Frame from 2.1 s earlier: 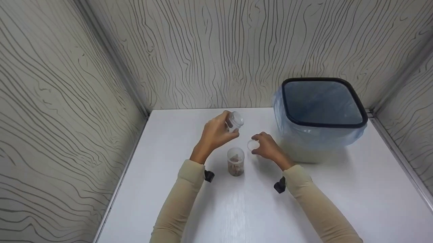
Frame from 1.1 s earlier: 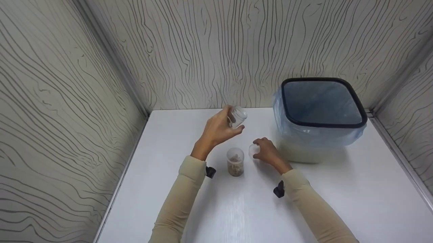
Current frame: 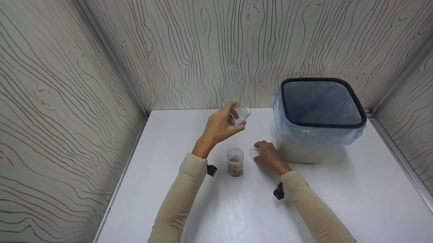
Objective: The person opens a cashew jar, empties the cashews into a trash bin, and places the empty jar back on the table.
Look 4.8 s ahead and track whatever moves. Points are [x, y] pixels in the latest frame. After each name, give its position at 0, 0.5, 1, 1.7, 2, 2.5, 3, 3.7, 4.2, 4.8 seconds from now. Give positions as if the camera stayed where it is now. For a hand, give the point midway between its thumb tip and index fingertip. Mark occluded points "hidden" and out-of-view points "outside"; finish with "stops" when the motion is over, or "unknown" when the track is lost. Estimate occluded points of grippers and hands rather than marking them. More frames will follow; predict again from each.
clear plastic cashew jar: [239, 115] [240, 113] [241, 112] [242, 111] [243, 110] [243, 109] [246, 108] [249, 107] [252, 106] [258, 105]
left hand: [247, 120] [247, 120] [248, 118] [249, 117] [249, 117] [250, 116] [253, 115] [256, 114] [259, 113] [265, 111]
right hand: [260, 158] [260, 159] [260, 156] [264, 149] [267, 147] [272, 145] [277, 141] [289, 132] [302, 120] [316, 107]

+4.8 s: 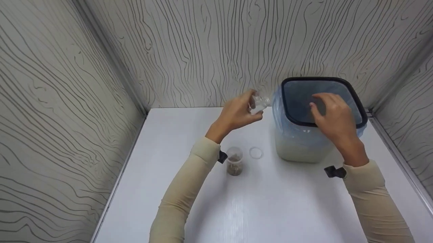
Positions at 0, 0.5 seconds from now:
right hand: [317, 107] [328, 101]

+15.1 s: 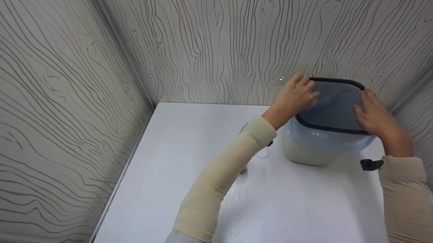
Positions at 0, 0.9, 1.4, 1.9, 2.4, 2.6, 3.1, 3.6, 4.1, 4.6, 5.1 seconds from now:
clear plastic cashew jar: [304, 99] [304, 98] [302, 95] [299, 82] [305, 77] [306, 77] [304, 77] [301, 87] [306, 96] [304, 90] [305, 88]

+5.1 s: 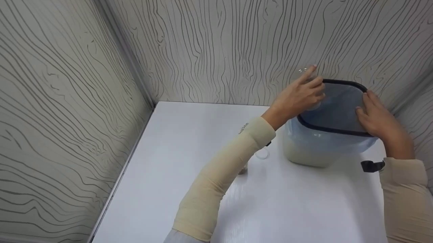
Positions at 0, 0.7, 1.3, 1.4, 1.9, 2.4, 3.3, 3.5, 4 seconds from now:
clear plastic cashew jar: [307, 88] [317, 85] [307, 90] [306, 91] [308, 97] [306, 96] [301, 95] [299, 94] [294, 93]
left hand: [320, 97] [322, 99] [318, 96] [316, 96] [312, 97] [306, 97] [301, 97] [298, 97] [296, 95]

